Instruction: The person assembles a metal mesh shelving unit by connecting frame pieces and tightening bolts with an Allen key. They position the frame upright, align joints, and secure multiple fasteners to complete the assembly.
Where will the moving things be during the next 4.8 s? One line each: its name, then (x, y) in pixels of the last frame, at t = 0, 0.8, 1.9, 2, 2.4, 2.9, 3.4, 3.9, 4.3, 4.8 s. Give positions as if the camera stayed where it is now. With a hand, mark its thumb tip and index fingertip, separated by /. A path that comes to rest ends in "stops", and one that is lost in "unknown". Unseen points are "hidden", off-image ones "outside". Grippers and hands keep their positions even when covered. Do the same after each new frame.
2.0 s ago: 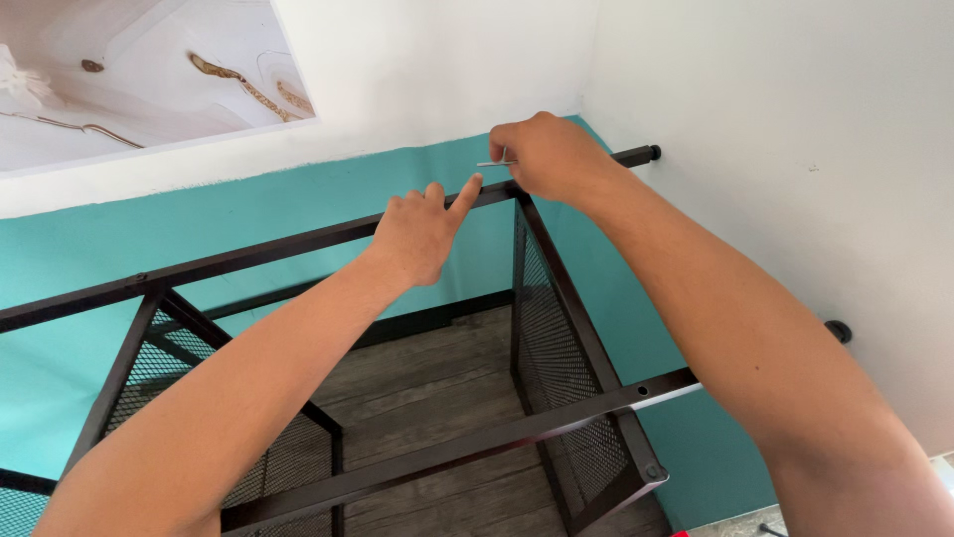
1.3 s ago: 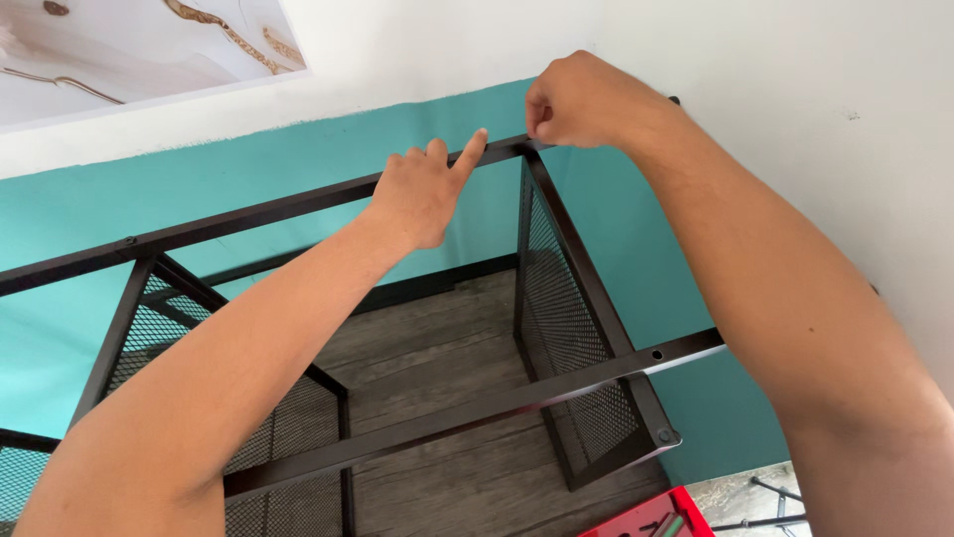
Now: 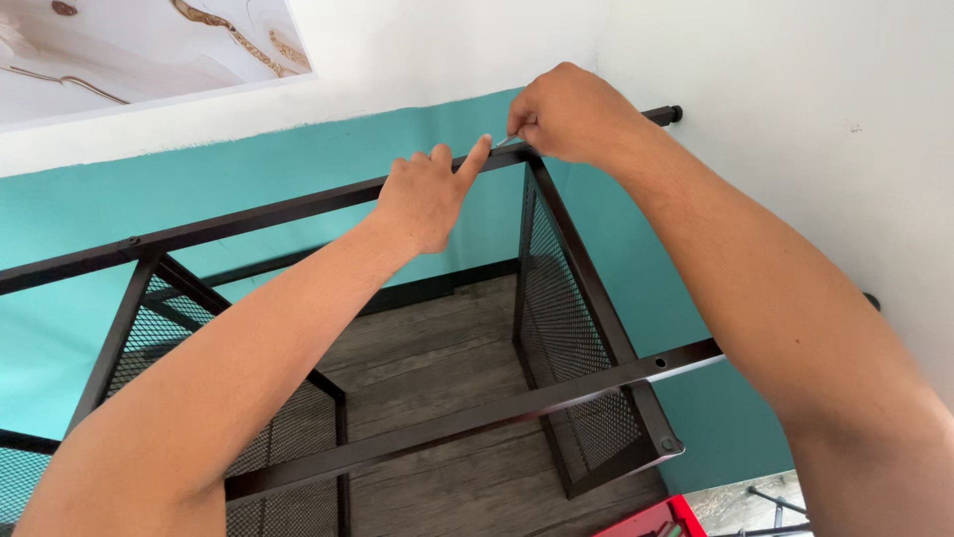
silver Allen key: (507, 142) (540, 128) (516, 148) (520, 144) (534, 128) (509, 114) (527, 119) (544, 124) (538, 126) (542, 155)
right hand: (531, 132)/(517, 129) (562, 130)/(550, 122) (526, 135)/(523, 135) (527, 141)/(530, 138) (556, 126)/(547, 118) (533, 126)/(521, 118) (530, 141)/(535, 132) (563, 122)/(562, 106) (549, 111)/(530, 104) (532, 139)/(531, 132)

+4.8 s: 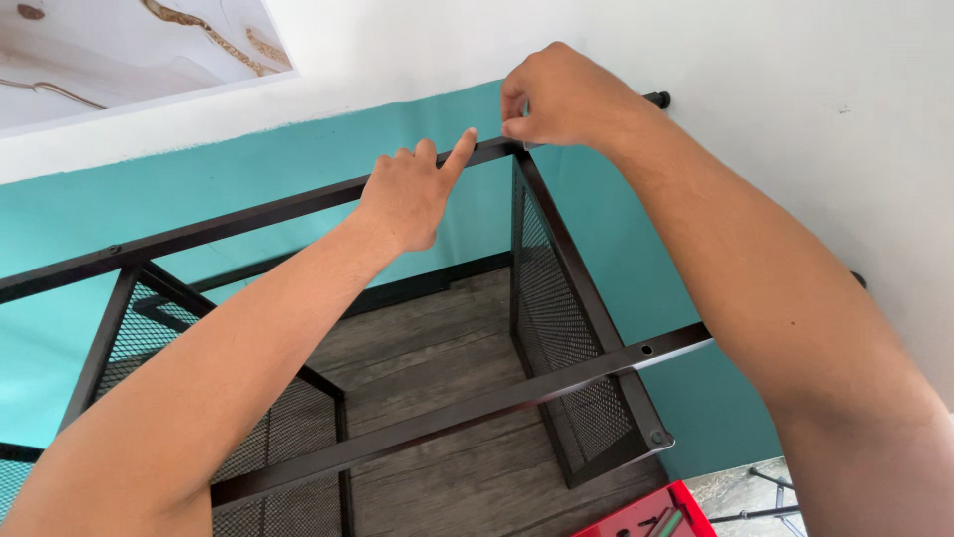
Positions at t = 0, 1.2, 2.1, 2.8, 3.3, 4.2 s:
silver Allen key: (531, 145) (518, 142) (520, 125) (519, 144) (531, 114) hidden
right hand: (520, 128)/(519, 121) (523, 115)/(499, 109) (536, 113)/(519, 106) (511, 128)/(521, 124) (554, 110)/(543, 106) (513, 129)/(499, 115)

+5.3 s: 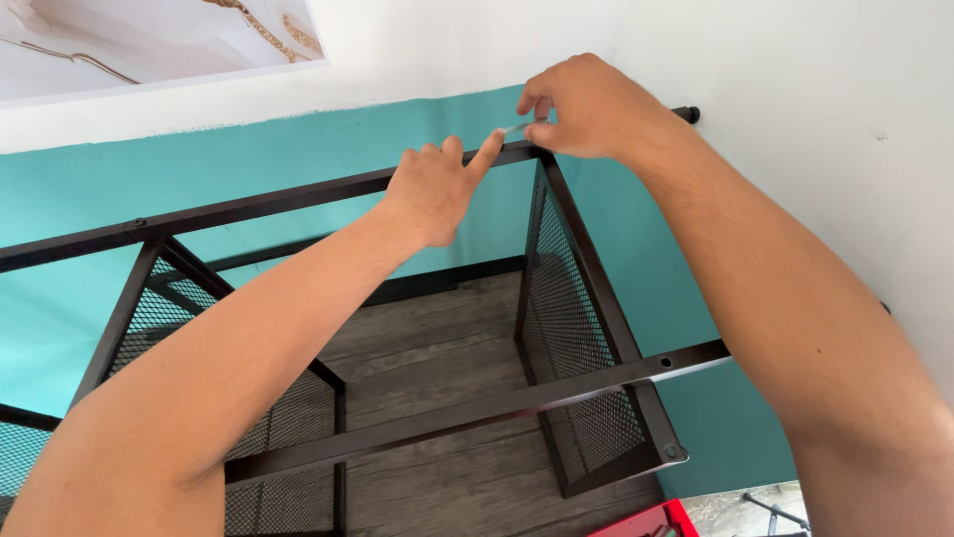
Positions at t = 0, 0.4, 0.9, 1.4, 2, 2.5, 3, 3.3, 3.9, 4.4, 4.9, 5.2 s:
silver Allen key: (517, 128) (539, 148) (543, 127) (547, 108) (547, 146) (546, 127) (544, 108) (525, 129) (542, 120) (555, 112) (526, 131) (557, 147)
right hand: (537, 133)/(529, 113) (531, 135)/(546, 127) (560, 132)/(569, 122) (557, 132)/(566, 112) (542, 136)/(554, 127) (565, 128)/(585, 125) (550, 137)/(562, 114) (538, 139)/(548, 123) (556, 129)/(577, 127) (574, 131)/(568, 114) (557, 130)/(546, 124) (552, 129)/(555, 129)

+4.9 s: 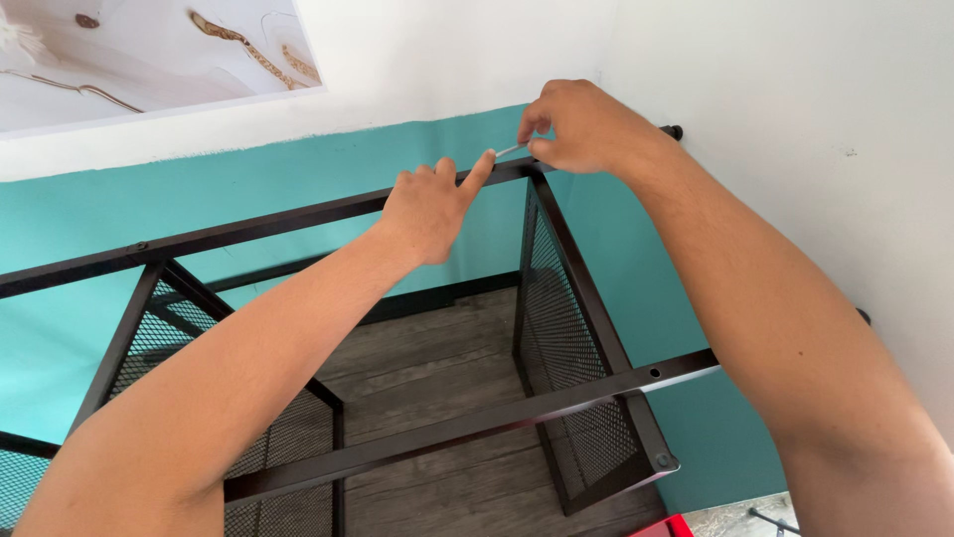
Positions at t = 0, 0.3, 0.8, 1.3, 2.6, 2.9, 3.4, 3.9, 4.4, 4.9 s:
silver Allen key: (511, 149) (541, 163) (539, 144) (538, 140) hidden hidden (564, 107) (919, 249) outside outside
black bolt: (538, 154) (537, 154) (536, 154) (533, 154) (516, 126) (518, 131) (548, 136) (820, 264) outside outside
left hand: (431, 233)/(486, 155) (429, 233)/(486, 155) (427, 234)/(483, 153) (427, 234)/(483, 153) (423, 232)/(463, 149) (422, 232)/(461, 149) (429, 242)/(466, 157) outside outside outside
right hand: (540, 147)/(530, 142) (536, 146)/(539, 147) (550, 143)/(531, 135) (549, 146)/(533, 150) (535, 103)/(518, 108) (539, 108)/(522, 115) (567, 115)/(550, 114) (872, 271)/(855, 244) outside outside

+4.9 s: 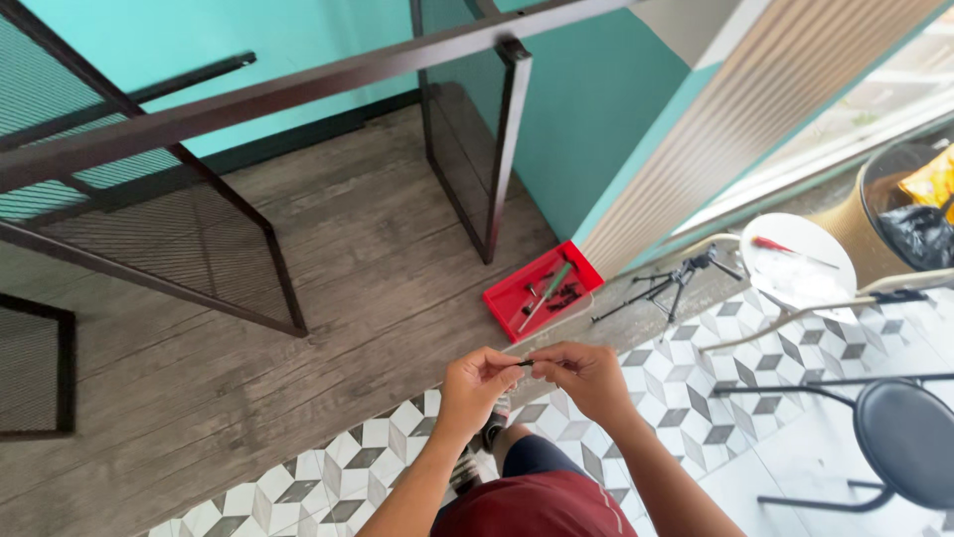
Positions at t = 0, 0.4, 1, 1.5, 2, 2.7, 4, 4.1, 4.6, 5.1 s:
silver Allen key: (594, 334) (615, 374) hidden hidden (555, 311) (401, 334) outside outside outside outside
black bolt: (523, 362) (522, 354) (520, 296) hidden hidden hidden hidden hidden hidden hidden
left hand: (519, 370)/(517, 364) (517, 357)/(517, 356) (524, 298)/(521, 293) (522, 326)/(522, 321) (446, 303)/(446, 286) (297, 394)/(310, 374) outside/(22, 5) outside/(27, 4) outside/(19, 7) outside/(11, 2)
right hand: (543, 366)/(536, 358) (604, 355)/(599, 350) (616, 343)/(610, 339) (601, 310)/(594, 307) (556, 304)/(549, 299) (405, 335)/(397, 325) outside outside outside outside

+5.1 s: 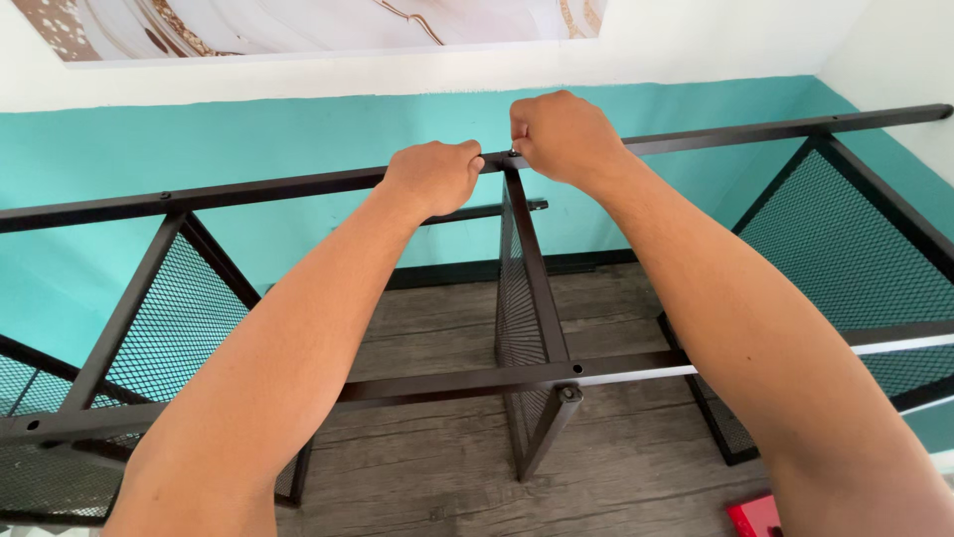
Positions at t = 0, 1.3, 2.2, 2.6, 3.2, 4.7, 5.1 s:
silver Allen key: (516, 151) (523, 144) (520, 133) (509, 133) (490, 132) (526, 149) (527, 146)
left hand: (476, 157)/(469, 167) (475, 158)/(466, 169) (476, 159)/(467, 168) (473, 161)/(465, 168) (459, 170)/(450, 178) (463, 174)/(449, 178) (469, 169)/(451, 177)
right hand: (523, 141)/(525, 139) (568, 142)/(529, 142) (535, 125)/(532, 121) (508, 134)/(509, 126) (507, 135)/(478, 113) (526, 163)/(516, 143) (530, 167)/(533, 145)

